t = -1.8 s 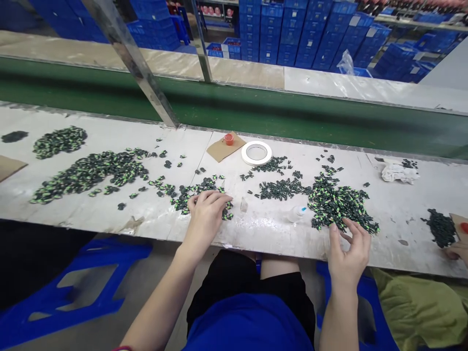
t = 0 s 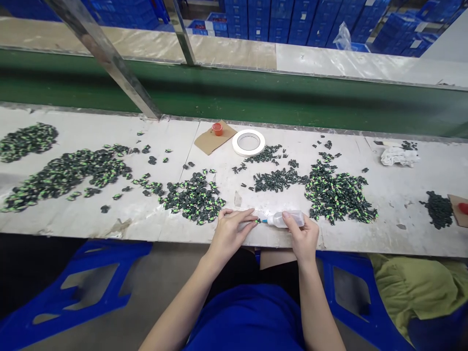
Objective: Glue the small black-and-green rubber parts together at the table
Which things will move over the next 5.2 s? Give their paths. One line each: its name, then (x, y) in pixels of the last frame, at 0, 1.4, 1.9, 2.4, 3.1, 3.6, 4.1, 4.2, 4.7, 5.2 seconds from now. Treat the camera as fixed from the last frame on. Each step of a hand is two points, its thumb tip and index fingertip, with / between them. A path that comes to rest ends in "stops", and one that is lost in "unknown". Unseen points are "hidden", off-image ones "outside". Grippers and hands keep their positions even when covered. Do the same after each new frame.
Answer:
clear glue bottle with blue tip: (287, 219) (288, 219) (298, 203) (288, 199) stops
black-and-green rubber part: (258, 220) (258, 221) (257, 222) (257, 222) (258, 221) (261, 227) (265, 232) (266, 233) (266, 241) (269, 247)
left hand: (255, 222)/(256, 212) (255, 221)/(256, 212) (245, 199)/(248, 196) (248, 192)/(253, 196) (254, 221)/(258, 220) (255, 227)/(263, 228) (263, 235)/(261, 216) (264, 236)/(263, 217) (264, 243)/(261, 216) (272, 247)/(266, 225)
right hand: (284, 213)/(283, 221) (285, 212)/(284, 221) (287, 207)/(304, 202) (279, 222)/(292, 211) (268, 225)/(268, 219) (264, 230)/(263, 228) (270, 238)/(275, 217) (271, 239)/(277, 216) (270, 244)/(277, 226) (275, 248)/(281, 230)

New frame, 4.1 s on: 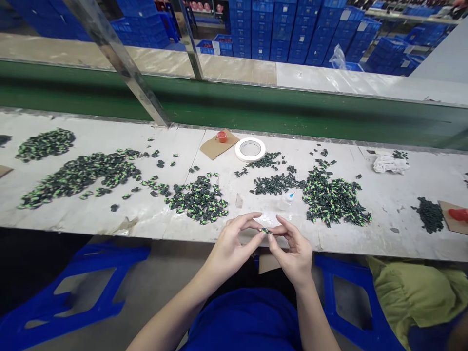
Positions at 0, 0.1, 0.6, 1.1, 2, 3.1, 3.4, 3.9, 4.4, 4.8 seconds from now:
clear glue bottle with blue tip: (286, 201) (286, 201) (286, 201) (286, 201) (286, 201) (286, 201) (286, 205) (300, 219) (289, 222) (288, 222)
black-and-green rubber part: (264, 230) (266, 231) (265, 238) (268, 245) (260, 228) hidden hidden hidden hidden hidden
left hand: (262, 233)/(261, 216) (263, 234)/(263, 217) (264, 240)/(261, 216) (271, 245)/(265, 225) (255, 230)/(259, 219) (220, 205)/(226, 202) (229, 202)/(233, 205) (251, 220)/(255, 211) (259, 220)/(259, 217) (258, 219)/(259, 218)
right hand: (269, 237)/(274, 216) (270, 237)/(275, 215) (269, 242)/(276, 224) (274, 245)/(279, 229) (265, 231)/(262, 230) (299, 217)/(316, 205) (275, 205)/(285, 198) (299, 217)/(297, 216) (288, 216)/(287, 226) (287, 215)/(285, 224)

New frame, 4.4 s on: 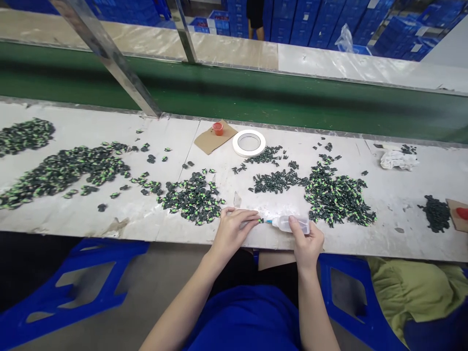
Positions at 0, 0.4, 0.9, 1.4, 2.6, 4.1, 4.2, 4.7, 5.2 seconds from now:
clear glue bottle with blue tip: (290, 224) (289, 224) (290, 224) (290, 224) (295, 206) stops
black-and-green rubber part: (261, 220) (261, 221) (260, 220) (261, 221) (259, 221) (263, 223) (262, 224) (265, 226) (268, 236)
left hand: (258, 220)/(259, 217) (258, 220)/(258, 218) (257, 220)/(258, 219) (258, 221)/(258, 219) (249, 188)/(253, 191) (256, 223)/(262, 223) (257, 224)/(263, 224) (261, 230)/(266, 228) (265, 239)/(270, 238)
right hand: (290, 217)/(288, 227) (288, 216)/(287, 225) (290, 216)/(289, 229) (289, 216)/(290, 231) (284, 210)/(310, 197) (269, 228)/(264, 222) (268, 228)/(262, 222) (270, 234)/(263, 228) (273, 241)/(274, 223)

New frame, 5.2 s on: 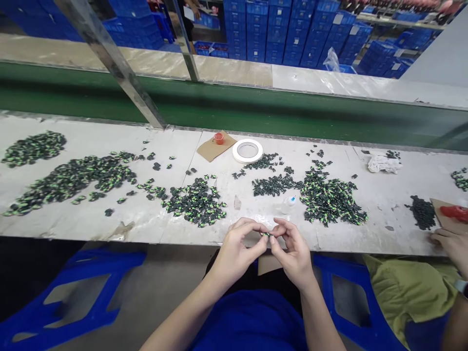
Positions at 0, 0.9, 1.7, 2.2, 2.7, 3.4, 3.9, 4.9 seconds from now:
clear glue bottle with blue tip: (287, 205) (287, 205) (287, 205) (304, 219) (288, 222) (284, 221) (286, 221) (299, 217)
left hand: (264, 236)/(268, 234) (264, 237)/(266, 229) (219, 204)/(230, 205) (247, 214)/(255, 217) (255, 227)/(257, 222) stops
right hand: (271, 238)/(272, 221) (270, 237)/(269, 225) (281, 207)/(291, 200) (300, 223)/(304, 220) (292, 216)/(291, 228) (285, 214)/(286, 228) (287, 214)/(290, 229) (302, 214)/(299, 217)

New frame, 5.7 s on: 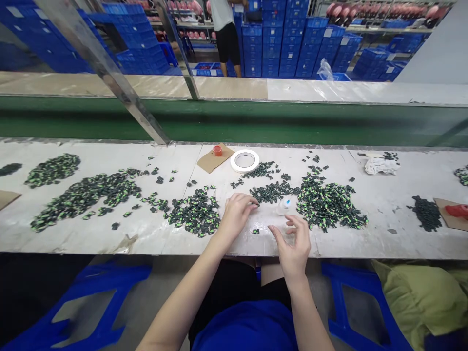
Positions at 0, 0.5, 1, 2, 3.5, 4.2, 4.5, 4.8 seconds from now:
clear glue bottle with blue tip: (285, 206) (285, 206) (285, 206) (285, 206) (286, 218) (272, 225) stops
left hand: (255, 206)/(259, 207) (264, 230)/(265, 222) (253, 231)/(259, 230) (258, 241)/(261, 240) (246, 224)/(246, 224) stops
right hand: (273, 224)/(284, 215) (271, 226)/(270, 230) (264, 232)/(259, 230) (262, 242)/(267, 228) (279, 223)/(286, 218) (270, 220)/(269, 225) stops

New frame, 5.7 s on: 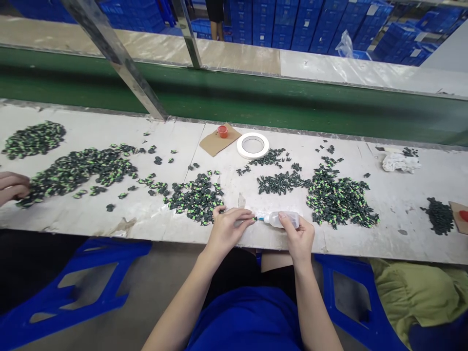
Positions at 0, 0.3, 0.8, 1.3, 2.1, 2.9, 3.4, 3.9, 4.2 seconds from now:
clear glue bottle with blue tip: (282, 219) (294, 218) (296, 207) stops
black-and-green rubber part: (255, 218) (255, 218) (254, 220) (254, 220) (254, 220) (261, 222) (263, 224) (267, 229) (269, 229)
left hand: (253, 219)/(253, 216) (253, 220)/(252, 215) (260, 193)/(263, 193) (258, 196)/(263, 199) (250, 214)/(255, 211) (255, 225)/(261, 221) (259, 227)/(264, 223) (263, 232)/(270, 229) (267, 233)/(272, 230)
right hand: (280, 214)/(277, 220) (294, 213)/(288, 217) (286, 209)/(302, 198) (280, 223)/(284, 220) (267, 214)/(264, 215) (276, 224)/(271, 222) (279, 226)/(274, 224) (271, 231)/(267, 229) (273, 235)/(269, 231)

